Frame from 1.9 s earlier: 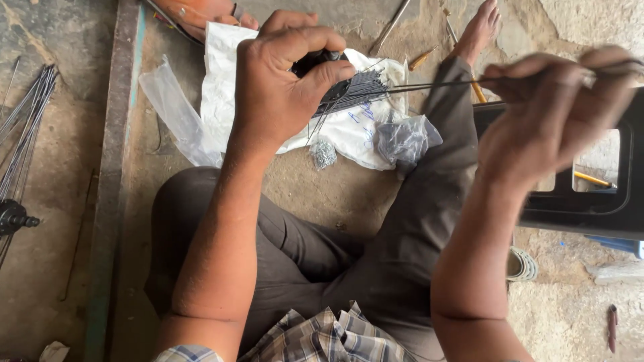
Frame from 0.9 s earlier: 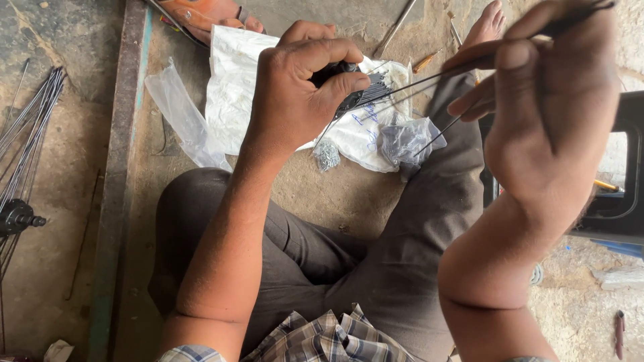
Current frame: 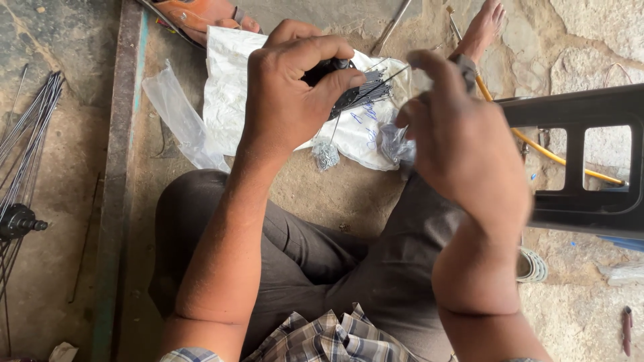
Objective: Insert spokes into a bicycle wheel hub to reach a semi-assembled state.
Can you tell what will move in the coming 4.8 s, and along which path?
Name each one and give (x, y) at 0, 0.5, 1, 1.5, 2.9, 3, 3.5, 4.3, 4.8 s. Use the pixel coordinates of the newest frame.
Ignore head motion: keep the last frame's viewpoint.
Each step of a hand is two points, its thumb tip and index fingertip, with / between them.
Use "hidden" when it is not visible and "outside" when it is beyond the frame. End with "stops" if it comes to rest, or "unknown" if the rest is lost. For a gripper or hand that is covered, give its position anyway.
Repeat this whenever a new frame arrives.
black bicycle wheel hub: (332, 77) (329, 75) (328, 75) (337, 80) (332, 79) (328, 72) (342, 83) (324, 77) (345, 69)
small bunch of black spokes: (418, 68) (465, 97) (466, 98) (424, 79) hidden hidden hidden hidden hidden
left hand: (365, 75)/(350, 50) (361, 73)/(346, 52) (362, 71)/(345, 51) (369, 80)/(353, 57) (356, 68)/(341, 50) (357, 67)/(340, 52) (370, 74)/(352, 48) (358, 54)/(337, 33) (307, 23)/(310, 33)
right hand: (414, 100)/(412, 65) (434, 94)/(436, 84) (435, 97)/(439, 91) (415, 92)/(407, 54) (360, 224)/(342, 212) (355, 224)/(339, 205) (310, 134)/(358, 49) (322, 143)/(326, 144) (360, 147)/(364, 161)

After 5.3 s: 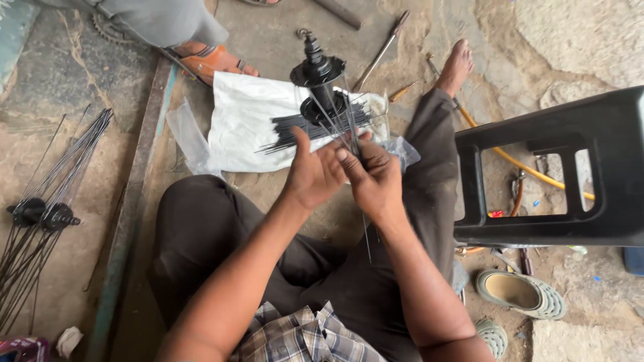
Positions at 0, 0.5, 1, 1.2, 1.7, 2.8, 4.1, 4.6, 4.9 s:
black bicycle wheel hub: (320, 85) (323, 101) (356, 146) (375, 155) (407, 143) (386, 137) (294, 149) (283, 152) (286, 150)
left hand: (294, 126)/(354, 130) (244, 47)/(266, 61) (288, 70)/(302, 94) (327, 51)/(337, 83) (381, 18)/(384, 53) (397, 19)/(392, 51) (259, 58)/(273, 78) (255, 62)/(261, 78) (255, 61)/(261, 77)
right hand: (341, 152)/(341, 159) (332, 154)/(335, 162) (328, 205)/(322, 196) (339, 209)/(328, 192) (367, 208)/(349, 153) (342, 192)/(345, 156) (297, 209)/(300, 209) (330, 244)/(325, 226) (345, 135)/(349, 145)

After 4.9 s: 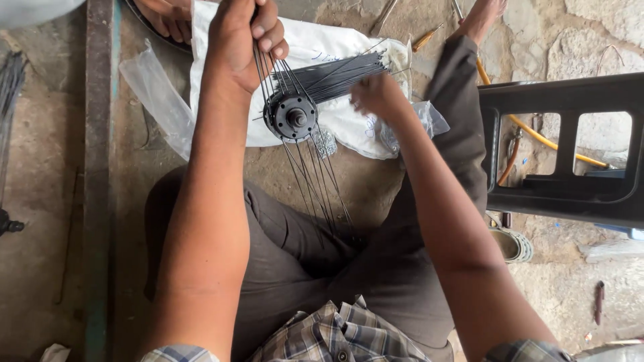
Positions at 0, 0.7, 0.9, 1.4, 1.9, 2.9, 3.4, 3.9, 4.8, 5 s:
black bicycle wheel hub: (293, 117) (297, 112) (301, 110) (297, 112) (309, 105) (313, 103) (311, 104) stops
small bunch of black spokes: hidden hidden hidden (393, 69) (484, 162) (462, 145) (467, 138) (462, 131) (448, 138) (437, 120)
left hand: outside/(256, 7) outside/(260, 1) outside/(264, 1) outside/(266, 1) outside/(264, 3) outside/(263, 6) outside/(263, 5) outside/(263, 7) outside/(267, 6) outside/(270, 6)
right hand: (350, 86)/(352, 97) (344, 82)/(346, 104) (355, 81)/(361, 107) (394, 63)/(393, 63) (472, 156)/(491, 147) (423, 136)/(444, 130) (417, 132)/(439, 130) (427, 128)/(445, 124) (396, 135)/(414, 128) (398, 124)/(409, 116)

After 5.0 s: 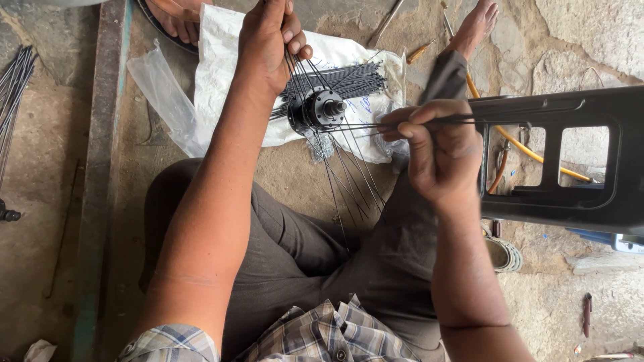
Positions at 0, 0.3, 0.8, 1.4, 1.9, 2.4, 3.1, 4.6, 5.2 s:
black bicycle wheel hub: (318, 111) (318, 113) (319, 111) (319, 112) (316, 115) (315, 121) (313, 125) (311, 119) (302, 121)
small bunch of black spokes: (443, 120) (436, 113) (431, 115) (415, 112) (469, 101) (466, 93) hidden hidden hidden
left hand: outside/(287, 16) outside/(288, 16) outside/(287, 15) outside/(288, 16) outside/(287, 15) outside/(291, 14) outside/(288, 17) outside/(285, 15) outside/(272, 21)
right hand: (407, 124)/(418, 116) (402, 117)/(408, 113) (395, 119)/(396, 118) (389, 117)/(390, 116) (434, 98)/(446, 84) (394, 103)/(398, 94) (351, 81)/(352, 91) (395, 107)/(396, 104) (367, 89)/(367, 99)

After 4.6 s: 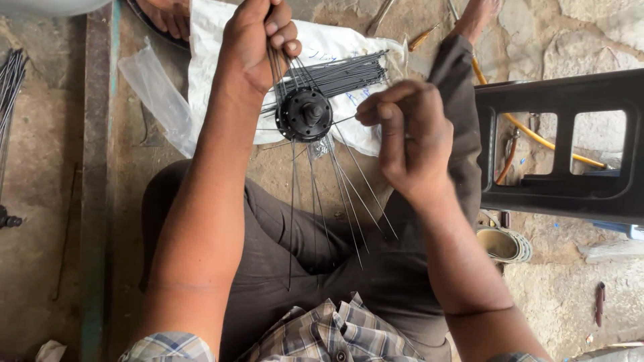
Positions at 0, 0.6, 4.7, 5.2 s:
black bicycle wheel hub: (305, 115) (296, 117) hidden (285, 97)
left hand: outside/(272, 7) outside/(259, 14) unknown
right hand: (386, 103)/(387, 100) (366, 80)/(366, 90) (428, 93)/(440, 84) (412, 90)/(411, 89)

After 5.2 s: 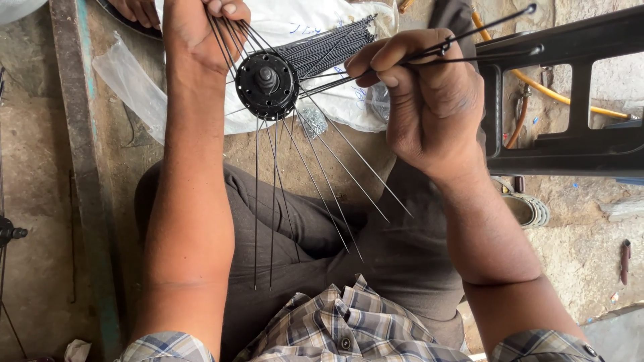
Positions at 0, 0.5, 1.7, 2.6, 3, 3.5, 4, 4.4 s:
black bicycle wheel hub: (267, 83) (269, 83) (282, 80) (288, 80) (288, 80) (289, 79) (290, 78) (296, 87)
small bunch of black spokes: (413, 60) (379, 75) hidden hidden hidden hidden hidden hidden
small bunch of black spokes: hidden hidden hidden (442, 122) (429, 134) (387, 105) (341, 98) hidden
right hand: (383, 60)/(383, 58) (367, 70)/(365, 77) (558, 187)/(582, 140) (476, 121)/(505, 97) (438, 131)/(466, 109) (377, 103)/(385, 97) (352, 100)/(351, 88) (353, 125)/(358, 69)

